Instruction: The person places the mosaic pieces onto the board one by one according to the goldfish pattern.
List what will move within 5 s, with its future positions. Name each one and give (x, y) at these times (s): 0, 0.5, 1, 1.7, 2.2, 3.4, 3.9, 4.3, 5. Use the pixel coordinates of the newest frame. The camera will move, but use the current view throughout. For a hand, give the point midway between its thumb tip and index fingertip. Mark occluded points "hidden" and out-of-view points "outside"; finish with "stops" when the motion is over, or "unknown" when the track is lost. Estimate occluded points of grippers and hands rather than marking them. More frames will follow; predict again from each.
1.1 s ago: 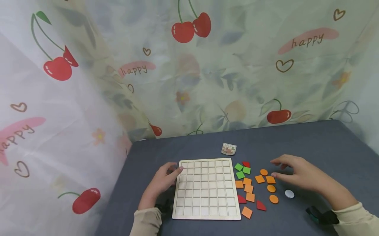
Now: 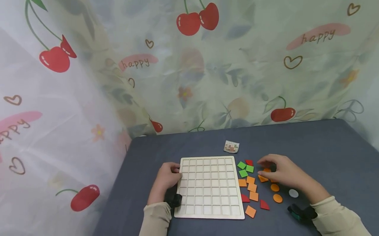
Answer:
green square tile: (250, 168) (250, 168) (248, 168) (249, 170) (248, 168) (230, 175) stops
right hand: (254, 167) (248, 169) (247, 169) (247, 171) (245, 168) (228, 174) (232, 169) (240, 170) (238, 170)

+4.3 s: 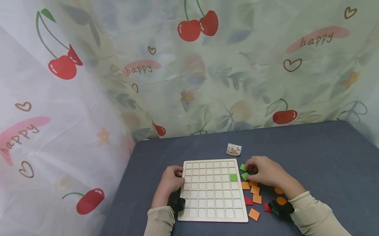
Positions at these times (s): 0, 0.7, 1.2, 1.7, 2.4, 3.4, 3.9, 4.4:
green square tile: (245, 176) (245, 174) (246, 174) (246, 175) (240, 173) (224, 178) stops
right hand: (242, 172) (240, 173) (241, 173) (241, 174) (235, 172) (223, 176) (224, 175) (235, 166)

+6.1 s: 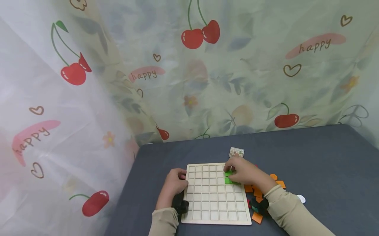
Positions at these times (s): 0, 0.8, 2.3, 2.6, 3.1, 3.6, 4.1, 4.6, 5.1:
orange square tile: hidden hidden (269, 183) (269, 183) (268, 183) (248, 176) (222, 181) (221, 187) (221, 189)
right hand: (225, 171) (225, 171) (263, 183) (264, 184) (262, 183) (244, 175) (220, 180) (219, 185) (220, 187)

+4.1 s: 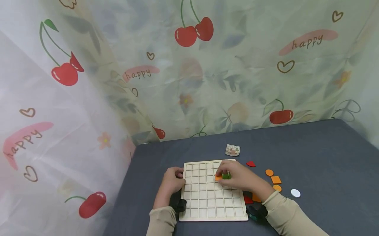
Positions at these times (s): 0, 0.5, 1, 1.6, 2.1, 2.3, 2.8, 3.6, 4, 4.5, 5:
orange square tile: (276, 180) (276, 180) (276, 180) (276, 180) (276, 180) (276, 180) (276, 180) (276, 180) (275, 180) (276, 179) (267, 175)
right hand: (217, 178) (216, 183) (216, 184) (216, 183) (232, 173) (243, 172) (266, 175) (271, 179) (271, 179) (271, 178) (263, 177)

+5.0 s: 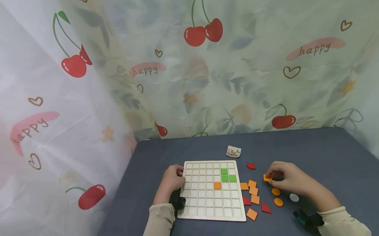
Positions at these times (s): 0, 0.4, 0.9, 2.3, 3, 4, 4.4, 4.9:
orange square tile: (268, 178) (248, 178) (225, 185) (217, 194) stops
right hand: (264, 179) (246, 179) (225, 185) (217, 193) (218, 193) (229, 183) (245, 186) (247, 184)

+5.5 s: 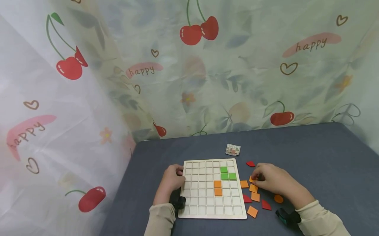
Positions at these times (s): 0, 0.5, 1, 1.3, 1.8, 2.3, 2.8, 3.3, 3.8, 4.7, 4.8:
orange square tile: (253, 179) (253, 179) (242, 179) (228, 188) (218, 199) stops
right hand: (249, 181) (249, 182) (240, 181) (227, 189) (218, 197) (218, 199) (219, 201) (219, 199) (234, 178) (241, 183) (241, 183)

